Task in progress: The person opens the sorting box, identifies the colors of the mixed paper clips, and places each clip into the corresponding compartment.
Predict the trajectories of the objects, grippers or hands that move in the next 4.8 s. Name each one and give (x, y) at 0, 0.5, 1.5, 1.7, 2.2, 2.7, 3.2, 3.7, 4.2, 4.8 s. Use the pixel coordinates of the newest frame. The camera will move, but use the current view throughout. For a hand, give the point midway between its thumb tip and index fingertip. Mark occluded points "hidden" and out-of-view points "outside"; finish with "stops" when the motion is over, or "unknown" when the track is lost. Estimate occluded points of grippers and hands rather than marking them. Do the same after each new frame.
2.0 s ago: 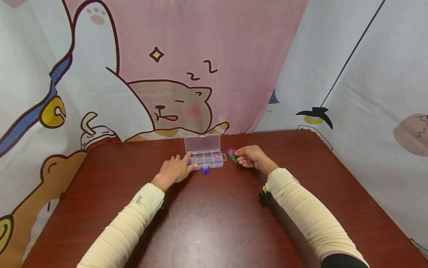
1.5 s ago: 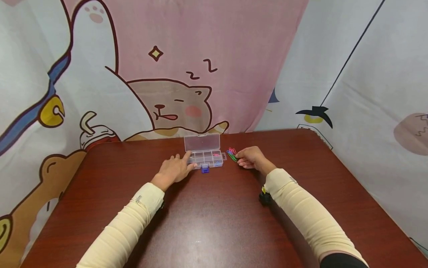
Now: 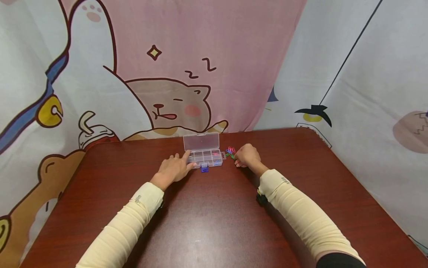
green paper clip: (234, 158) (234, 158) (234, 158) (234, 157) (229, 151) (215, 153) (211, 158) (212, 159) hidden hidden
right hand: (240, 159) (241, 157) (240, 157) (240, 155) (235, 150) (220, 151) (215, 156) (217, 155) (218, 153) (237, 146)

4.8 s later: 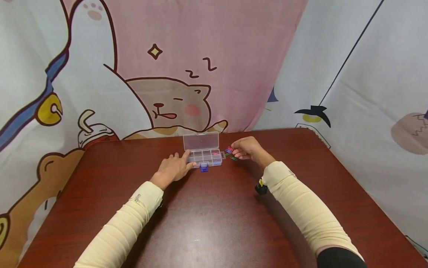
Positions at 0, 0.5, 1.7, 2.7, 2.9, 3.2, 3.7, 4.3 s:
green paper clip: (233, 158) (233, 158) (232, 158) (232, 157) (231, 157) (229, 155) (217, 156) (211, 159)
right hand: (237, 146) (240, 152) (239, 159) (239, 160) (238, 159) (234, 155) (222, 155) (215, 157)

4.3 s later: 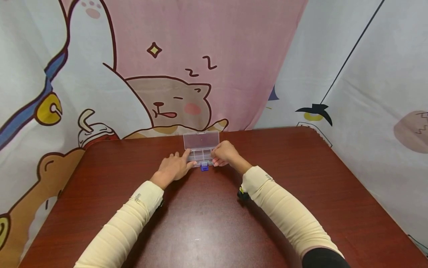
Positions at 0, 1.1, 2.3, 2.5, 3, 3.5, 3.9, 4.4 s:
right hand: (215, 156) (219, 152) (236, 147) (237, 148) (236, 150) stops

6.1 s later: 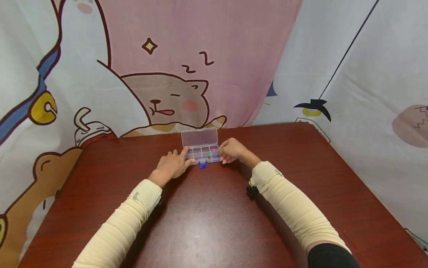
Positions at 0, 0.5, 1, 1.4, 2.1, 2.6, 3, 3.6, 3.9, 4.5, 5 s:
right hand: (222, 153) (222, 153) (221, 152) (220, 149) (226, 143) (238, 144) (236, 147) stops

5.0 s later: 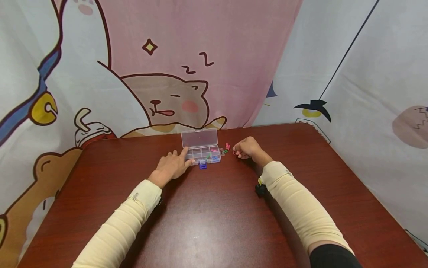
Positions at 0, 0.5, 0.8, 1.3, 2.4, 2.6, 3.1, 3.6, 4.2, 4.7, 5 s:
pink paper clip: (233, 150) (227, 145) (223, 142) (217, 146) (215, 150) (215, 150) (215, 150) hidden hidden hidden hidden
right hand: (239, 149) (234, 144) (229, 140) (223, 143) (223, 143) (224, 144) (228, 146) (229, 151) stops

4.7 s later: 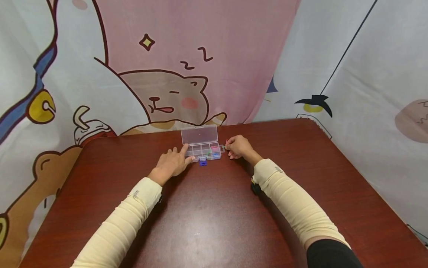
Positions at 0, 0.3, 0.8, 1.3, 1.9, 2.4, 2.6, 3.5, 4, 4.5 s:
green paper clip: (226, 147) (225, 148) (222, 141) (214, 144) (209, 151) (207, 154) stops
right hand: (230, 148) (230, 148) (229, 142) (219, 143) (215, 147) (216, 146) (217, 145) (237, 136) (238, 143) (235, 144)

